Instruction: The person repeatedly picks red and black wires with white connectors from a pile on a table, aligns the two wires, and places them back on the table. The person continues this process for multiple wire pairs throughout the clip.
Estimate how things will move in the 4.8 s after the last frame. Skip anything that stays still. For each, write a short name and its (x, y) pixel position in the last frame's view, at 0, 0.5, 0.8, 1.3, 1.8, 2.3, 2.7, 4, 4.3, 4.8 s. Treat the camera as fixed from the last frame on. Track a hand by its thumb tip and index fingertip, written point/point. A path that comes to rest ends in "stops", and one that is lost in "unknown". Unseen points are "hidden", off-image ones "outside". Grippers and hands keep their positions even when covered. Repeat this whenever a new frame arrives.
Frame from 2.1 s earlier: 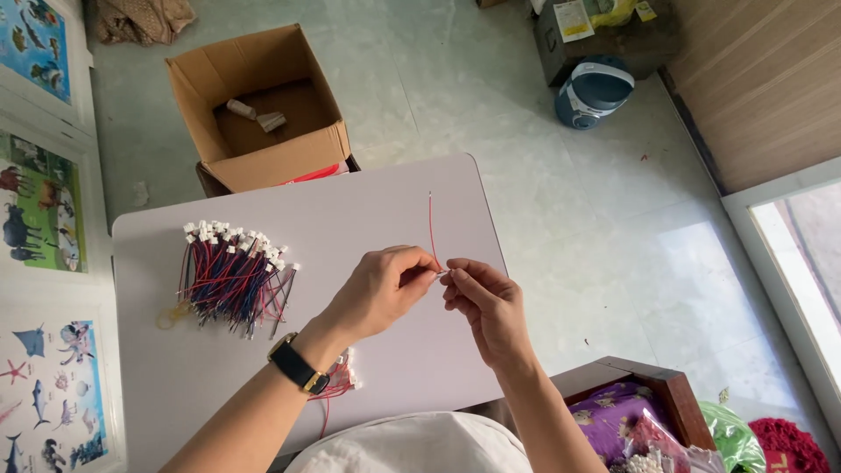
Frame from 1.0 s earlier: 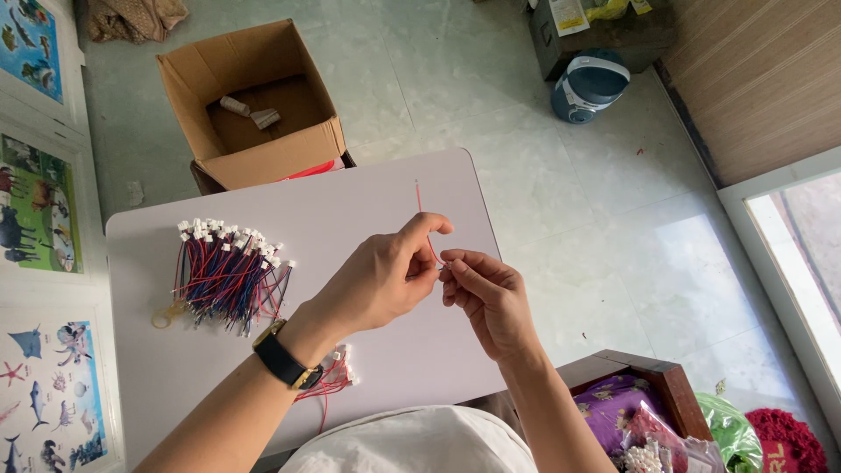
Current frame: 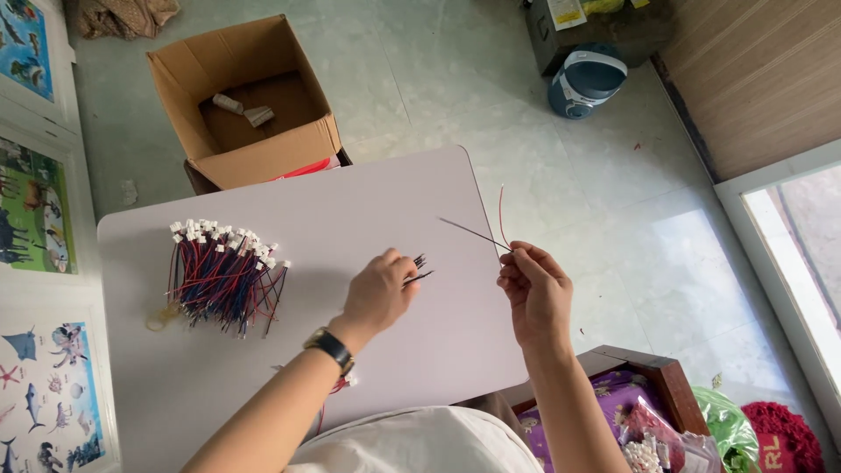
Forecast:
red wire with white connector: (502, 226) (471, 230) (458, 233) (430, 233) (430, 226) (437, 227) (391, 265) hidden hidden hidden
dark blue wire: (473, 233) (448, 238) (436, 241) (408, 250) (386, 235) (387, 234) hidden hidden hidden hidden
dark blue wire: hidden hidden hidden hidden hidden hidden hidden (383, 306) (409, 277) (416, 274)
left hand: (412, 285)/(409, 278) (402, 279)/(395, 284) (402, 283)/(398, 286) (417, 269)/(425, 270) (428, 259)/(423, 267) (428, 257)/(424, 268) (384, 268)/(378, 268) (397, 280)/(401, 280) (404, 278)/(397, 289) (408, 277)/(398, 291)
right hand: (521, 251)/(516, 245) (485, 258)/(484, 251) (475, 260)/(474, 253) (453, 262)/(451, 255) (457, 260)/(449, 250) (448, 260)/(442, 252) (412, 267)/(406, 261) (426, 276)/(418, 276) (435, 266)/(422, 266) (441, 263)/(425, 265)

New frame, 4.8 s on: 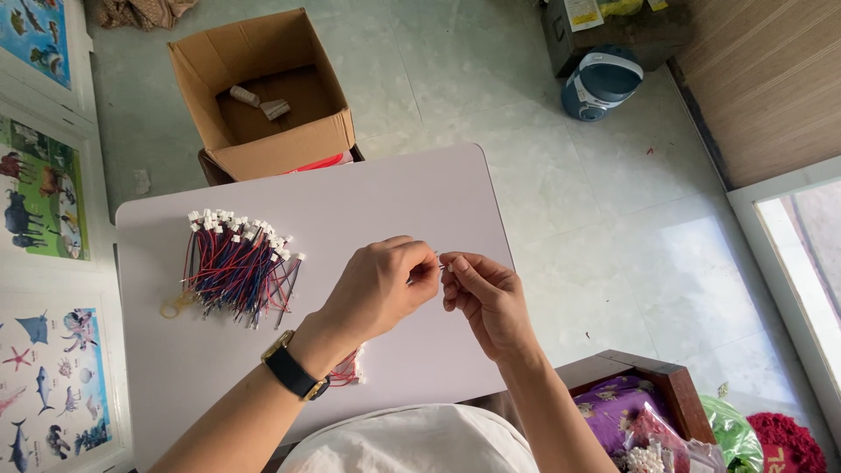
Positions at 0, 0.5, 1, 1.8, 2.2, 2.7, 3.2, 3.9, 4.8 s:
red wire with white connector: (443, 268) (442, 267) (469, 266) (460, 262) (461, 260) (459, 263) (459, 266) (410, 273) hidden
dark blue wire: (438, 268) (437, 266) (459, 258) (402, 240) (403, 230) (393, 236) (397, 235) hidden hidden
left hand: (430, 270)/(420, 284) (427, 265)/(420, 281) (421, 262)/(420, 266) (451, 266)/(450, 271) (449, 259)/(444, 270) (443, 260)/(436, 268) (448, 259)/(441, 273) (397, 275)/(392, 290) (398, 261)/(393, 261)
right hand: (461, 258)/(444, 260) (458, 260)/(444, 261) (514, 252)/(505, 250) (479, 255)/(468, 251) (479, 254)/(464, 252) (475, 254)/(460, 254) (473, 257)/(457, 258) (431, 260)/(418, 261) (429, 324)/(421, 318)

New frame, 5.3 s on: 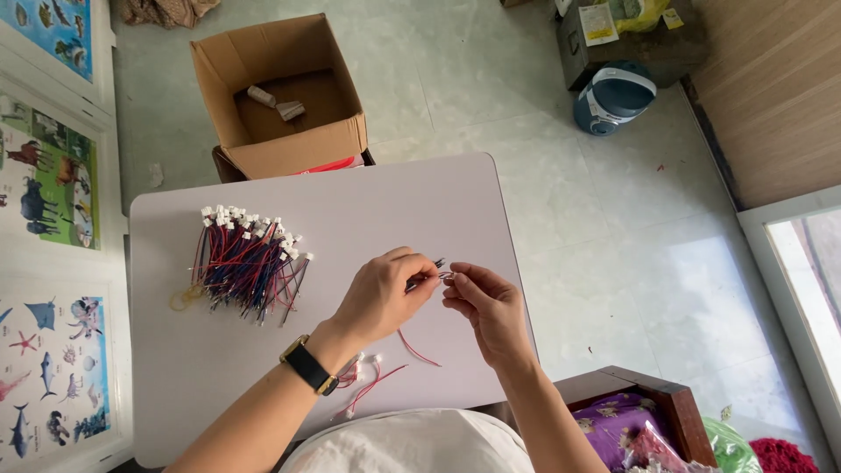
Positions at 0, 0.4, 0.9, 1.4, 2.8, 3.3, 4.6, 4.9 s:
red wire with white connector: (445, 276) (448, 272) (446, 273) (479, 265) (446, 273) (402, 279) hidden hidden
red wire with white connector: (413, 351) (413, 351) (413, 351) (413, 351) (413, 351) (413, 351) (443, 273) (450, 272)
dark blue wire: (438, 273) (442, 268) (442, 268) (486, 243) (442, 268) hidden hidden hidden
left hand: (432, 277)/(429, 284) (439, 275)/(430, 285) (439, 270)/(432, 281) (427, 279)/(426, 283) (430, 274)/(445, 260) (387, 283)/(389, 290) (427, 272)/(422, 282) (434, 267)/(427, 283)
right hand: (457, 278)/(454, 269) (465, 274)/(456, 263) (459, 273)/(452, 265) (528, 266)/(526, 261) (464, 267)/(452, 262) (421, 278)/(415, 270) (462, 263)/(451, 263) (466, 263)/(456, 263)

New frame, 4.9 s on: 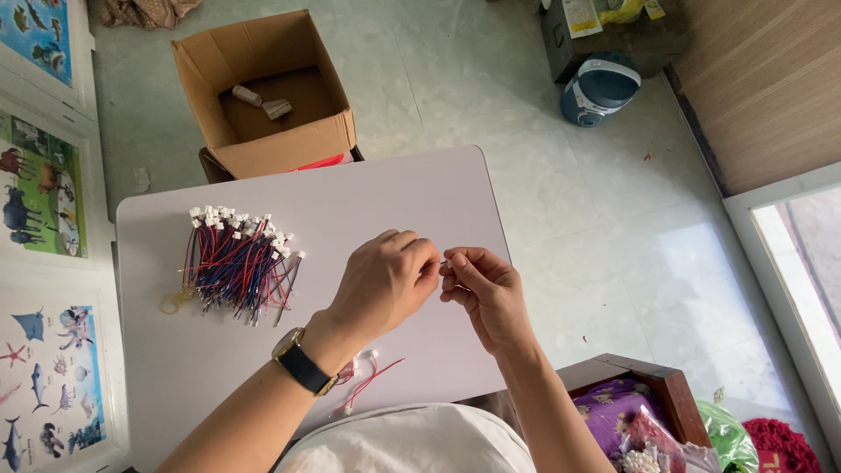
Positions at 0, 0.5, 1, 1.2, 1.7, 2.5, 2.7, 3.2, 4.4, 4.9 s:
red wire with white connector: (444, 264) (447, 265) (473, 281) (487, 269) (475, 263) (452, 263) (359, 253) hidden hidden hidden
red wire with white connector: hidden hidden hidden hidden hidden hidden hidden (410, 326) (425, 236) (434, 231)
dark blue wire: (439, 264) (443, 265) (467, 273) (479, 259) (418, 232) hidden hidden hidden hidden hidden
left hand: (428, 258)/(421, 275) (433, 262)/(428, 277) (426, 266)/(422, 274) (421, 270)/(419, 274) (461, 267)/(460, 269) (443, 261)/(440, 270) (353, 253)/(348, 262) (398, 263)/(394, 262) (444, 265)/(439, 270) (447, 262)/(440, 273)
right hand: (460, 254)/(450, 255) (460, 258)/(451, 259) (517, 268)/(511, 269) (528, 272)/(523, 271) (491, 259)/(483, 253) (458, 261)/(448, 260) (404, 287)/(399, 278) (404, 335)/(401, 324) (470, 261)/(463, 255) (475, 260)/(467, 252)

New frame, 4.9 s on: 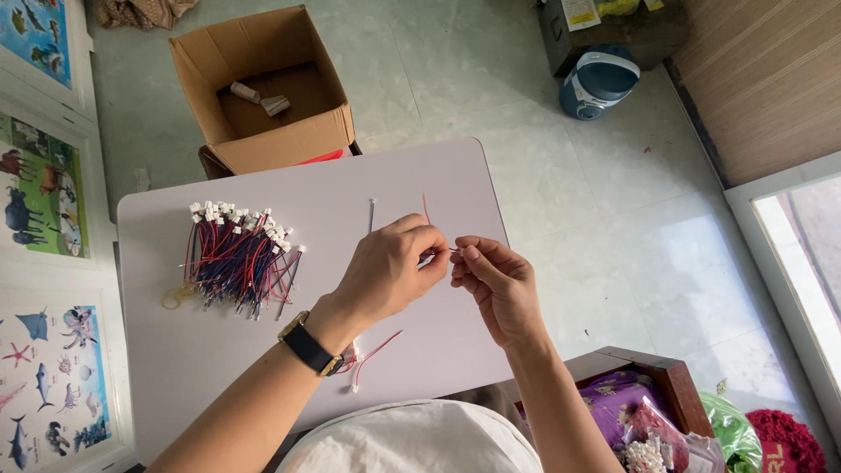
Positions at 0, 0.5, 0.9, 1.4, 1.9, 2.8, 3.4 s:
red wire with white connector: (428, 221) (487, 228) (485, 243) (490, 242) (470, 236) (445, 253) (342, 233)
dark blue wire: (448, 250) (462, 236) (462, 241) (466, 239) (447, 245) (441, 250) hidden
left hand: (441, 251)/(434, 262) (410, 263)/(409, 268) (401, 276)/(397, 276) (405, 261)/(404, 259) (445, 269)/(437, 273) (434, 253)/(440, 233) (324, 252)/(323, 255)
right hand: (470, 250)/(462, 242) (512, 245)/(508, 240) (511, 253)/(507, 248) (516, 250)/(513, 247) (491, 250)/(487, 245) (463, 249)/(454, 243) (409, 292)/(399, 271)

